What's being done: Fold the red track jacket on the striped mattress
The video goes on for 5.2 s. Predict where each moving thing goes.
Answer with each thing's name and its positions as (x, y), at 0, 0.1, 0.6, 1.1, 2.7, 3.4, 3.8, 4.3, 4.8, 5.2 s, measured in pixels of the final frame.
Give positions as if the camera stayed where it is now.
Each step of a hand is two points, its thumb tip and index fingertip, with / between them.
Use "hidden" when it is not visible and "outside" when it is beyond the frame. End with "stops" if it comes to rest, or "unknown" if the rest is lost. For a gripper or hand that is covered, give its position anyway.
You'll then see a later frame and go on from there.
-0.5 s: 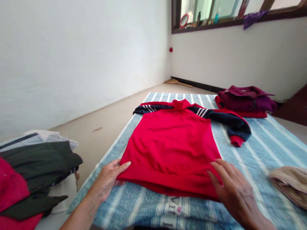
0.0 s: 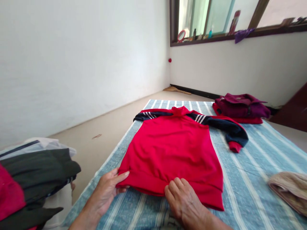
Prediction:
left hand: (133, 173)/(131, 168) (133, 173)/(130, 168) (131, 176)/(128, 171) (128, 178)/(126, 176) (183, 140)/(179, 132) (183, 140)/(181, 133) stops
right hand: (169, 195)/(166, 196) (169, 195)/(167, 197) (167, 204)/(167, 206) (164, 205)/(168, 210) unknown

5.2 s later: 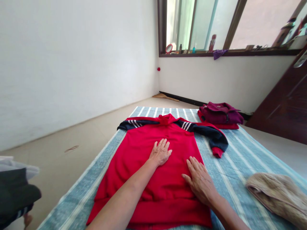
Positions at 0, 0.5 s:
right hand: (184, 174)/(186, 161) (187, 211)/(185, 189)

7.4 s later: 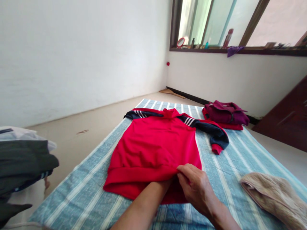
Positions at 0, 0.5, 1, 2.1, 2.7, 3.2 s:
right hand: (180, 172)/(175, 173) (177, 186)/(173, 190) (187, 194)/(178, 181) (199, 206)/(192, 205) (197, 209)/(190, 203) (151, 188)/(152, 167)

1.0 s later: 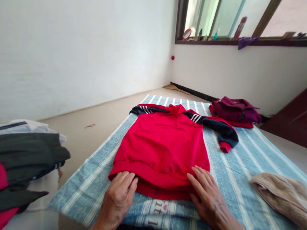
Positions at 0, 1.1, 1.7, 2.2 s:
left hand: (134, 179)/(138, 177) (100, 181)/(104, 176) (100, 182)/(104, 180) (108, 175)/(101, 183)
right hand: (195, 190)/(186, 177) (208, 202)/(200, 200) (206, 205)/(198, 198) (159, 182)/(160, 161)

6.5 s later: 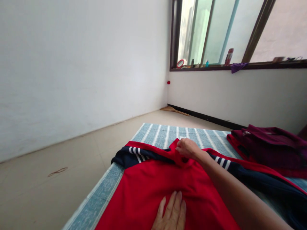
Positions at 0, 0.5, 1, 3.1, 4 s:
red track jacket with navy sleeves: (170, 198) (171, 199) (171, 200) (171, 205) (172, 203)
right hand: (178, 148)/(180, 150) (176, 140)/(177, 139) stops

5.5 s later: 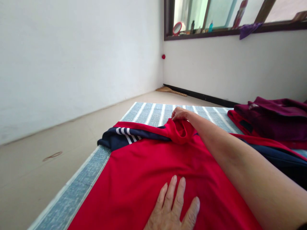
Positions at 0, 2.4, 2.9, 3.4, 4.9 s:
red track jacket with navy sleeves: (164, 181) (167, 180) (166, 181) (167, 183) outside
right hand: (170, 120)/(171, 119) (173, 118)/(171, 119) (166, 130)/(167, 126) (177, 133)/(176, 133) outside

